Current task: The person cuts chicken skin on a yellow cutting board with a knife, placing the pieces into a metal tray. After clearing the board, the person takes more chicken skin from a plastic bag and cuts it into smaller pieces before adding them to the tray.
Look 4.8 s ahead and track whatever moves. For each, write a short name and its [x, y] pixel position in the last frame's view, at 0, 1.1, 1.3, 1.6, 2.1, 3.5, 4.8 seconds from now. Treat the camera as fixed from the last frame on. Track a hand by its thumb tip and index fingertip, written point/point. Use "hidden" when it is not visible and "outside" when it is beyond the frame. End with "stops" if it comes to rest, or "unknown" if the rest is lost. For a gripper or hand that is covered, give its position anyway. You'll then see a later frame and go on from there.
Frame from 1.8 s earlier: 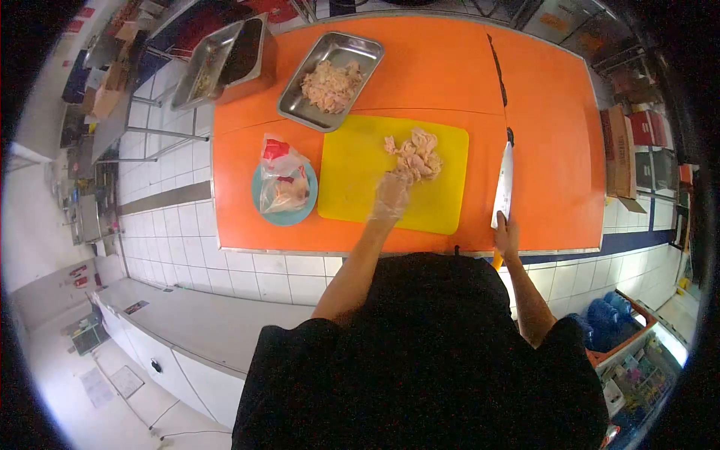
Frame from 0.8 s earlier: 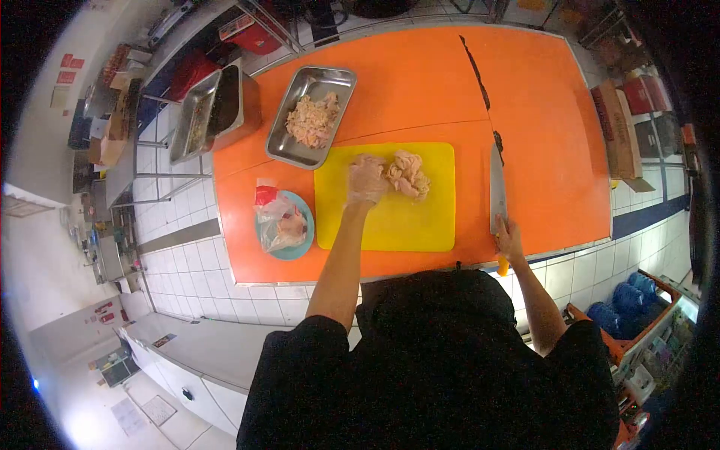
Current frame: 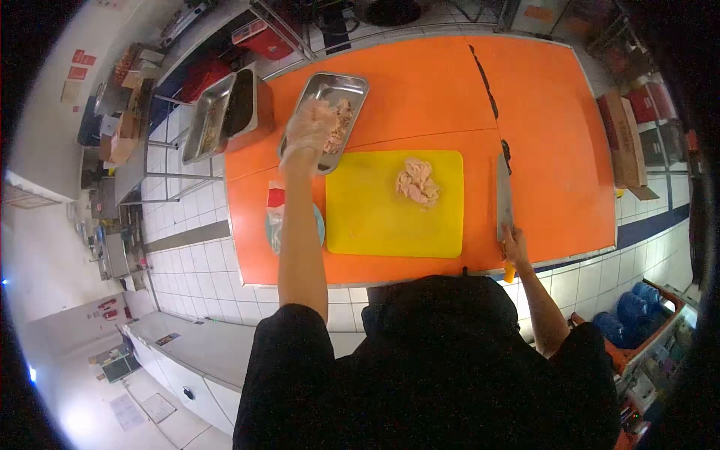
chef's knife with yellow handle: [505, 214] [504, 213] [504, 213] [505, 213] [471, 209] [417, 205] [423, 230]
pile of raw chicken skin: [417, 182] [391, 187] [392, 193] [401, 194] [407, 202] [414, 186] [418, 183]
strip of raw chicken skin: hidden hidden hidden [382, 185] [364, 196] [379, 214] [374, 216]
left hand: [334, 115]/[322, 100] [390, 168]/[390, 179] [394, 181]/[388, 172] [391, 185]/[387, 170] [360, 188]/[357, 180] [378, 222]/[364, 227] [375, 218]/[372, 216]
right hand: [504, 220]/[501, 229] [504, 219]/[501, 231] [504, 219]/[501, 231] [504, 218]/[503, 229] [481, 223]/[484, 225] [437, 222]/[442, 216] [443, 246]/[447, 236]

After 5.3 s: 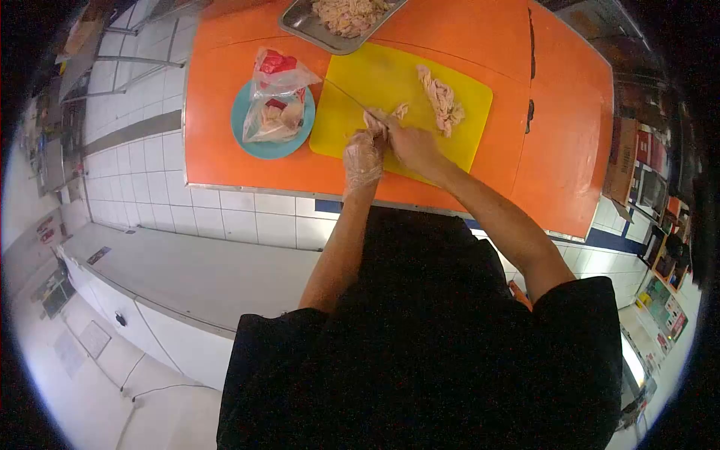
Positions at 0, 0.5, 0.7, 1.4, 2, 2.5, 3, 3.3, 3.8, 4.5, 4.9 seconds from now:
chef's knife with yellow handle: [367, 110] [431, 163] [421, 140] [353, 119] [434, 146] [496, 144] [512, 161] [512, 162] [514, 161] [513, 160] [490, 144]
pile of raw chicken skin: [442, 102] [442, 102] [442, 102] [442, 102] [442, 102] [442, 102] [442, 102] [442, 102] [442, 102] [458, 115] [457, 112]
strip of raw chicken skin: [375, 121] [375, 133] [374, 130] [368, 140] [364, 142] [409, 90] [415, 132] [428, 46] hidden hidden hidden
flap of raw chicken skin: hidden hidden hidden hidden hidden hidden hidden hidden hidden [462, 102] [420, 94]
left hand: [380, 131]/[377, 132] [381, 133]/[381, 127] [380, 138]/[376, 132] [373, 143]/[370, 140] [376, 137]/[367, 141] [416, 98]/[411, 82] [420, 129]/[419, 129] [436, 47]/[434, 44] [455, 87]/[458, 71] [478, 97]/[469, 97] [424, 78]/[416, 81]
right hand: [395, 134]/[392, 122] [452, 187]/[455, 178] [438, 165]/[443, 157] [383, 140]/[377, 122] [451, 173]/[457, 168] [489, 160]/[489, 160] [508, 166]/[502, 169] [508, 167]/[501, 171] [511, 166]/[504, 171] [511, 166]/[503, 170] [493, 162]/[487, 168]

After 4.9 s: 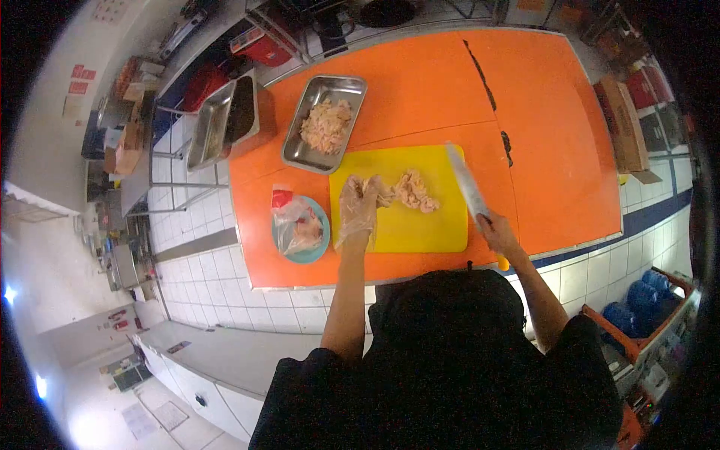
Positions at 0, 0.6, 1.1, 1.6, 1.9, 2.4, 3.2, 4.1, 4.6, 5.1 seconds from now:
chef's knife with yellow handle: [474, 196] [432, 200] [420, 213] [418, 213] [383, 193] [427, 217] [431, 202] [410, 217] [430, 223] [369, 200]
flap of raw chicken skin: [379, 191] [376, 202] [387, 214] [391, 206] [393, 206] [396, 210] [386, 216] [384, 211] [398, 216] [389, 216]
left hand: [377, 177]/[374, 182] [368, 196]/[360, 180] [389, 213]/[376, 209] [394, 207]/[391, 203] [393, 210]/[391, 205] [398, 209]/[395, 207] [386, 207]/[378, 211] [389, 221]/[387, 210] [390, 219]/[388, 216] [396, 221]/[390, 212]
right hand: [480, 212]/[480, 218] [450, 216]/[457, 214] [440, 225]/[447, 220] [441, 228]/[445, 221] [413, 211]/[412, 200] [448, 230]/[450, 223] [448, 222]/[455, 218] [429, 227]/[429, 217] [450, 234]/[449, 224] [398, 210]/[395, 200]

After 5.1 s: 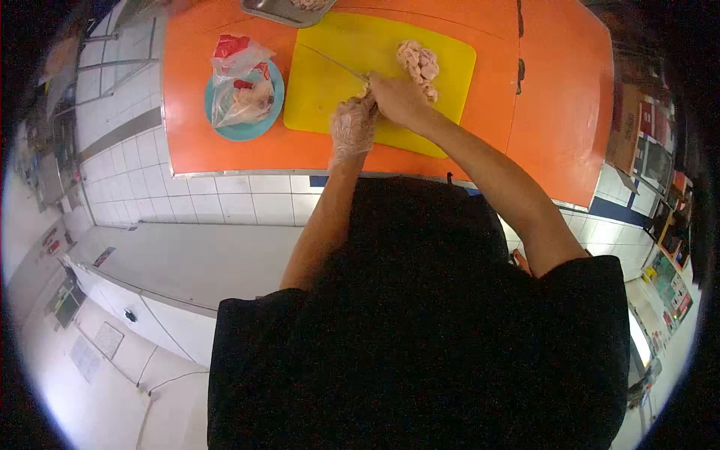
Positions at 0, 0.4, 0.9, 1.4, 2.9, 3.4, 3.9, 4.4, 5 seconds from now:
chef's knife with yellow handle: [348, 70] [409, 109] [433, 76] [404, 105] [370, 97] [417, 126] [398, 93] [502, 113] [507, 114]
flap of raw chicken skin: [369, 94] [370, 94] [387, 78] [370, 91] [359, 100] [362, 103] [364, 107] [388, 80] outside
left hand: [377, 103]/[372, 90] [372, 94]/[362, 86] [388, 73]/[376, 74] [372, 94]/[365, 85] [364, 100]/[360, 98] [360, 99]/[358, 101] [370, 107]/[367, 102] [391, 84]/[391, 80] outside
right hand: [382, 91]/[381, 77] [433, 130]/[438, 121] [442, 105]/[450, 103] [430, 132]/[434, 123] [402, 116]/[401, 106] [443, 147]/[446, 137] [419, 112]/[425, 103] [491, 122]/[487, 123] [504, 118]/[498, 118]

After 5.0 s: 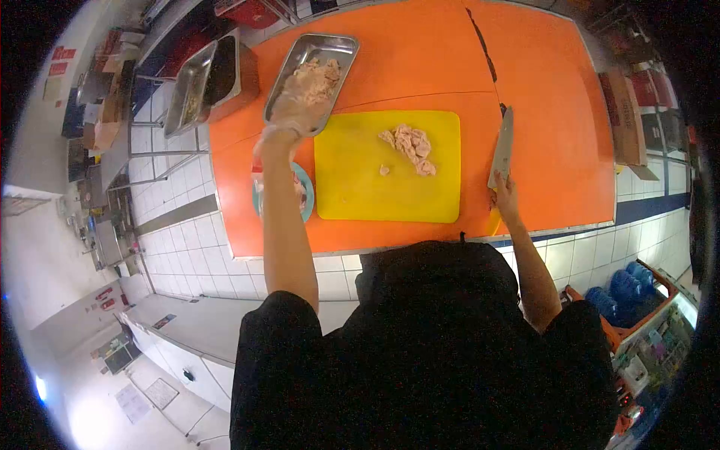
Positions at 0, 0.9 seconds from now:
left hand: [326, 99]/[319, 86] [335, 86]/[331, 67]

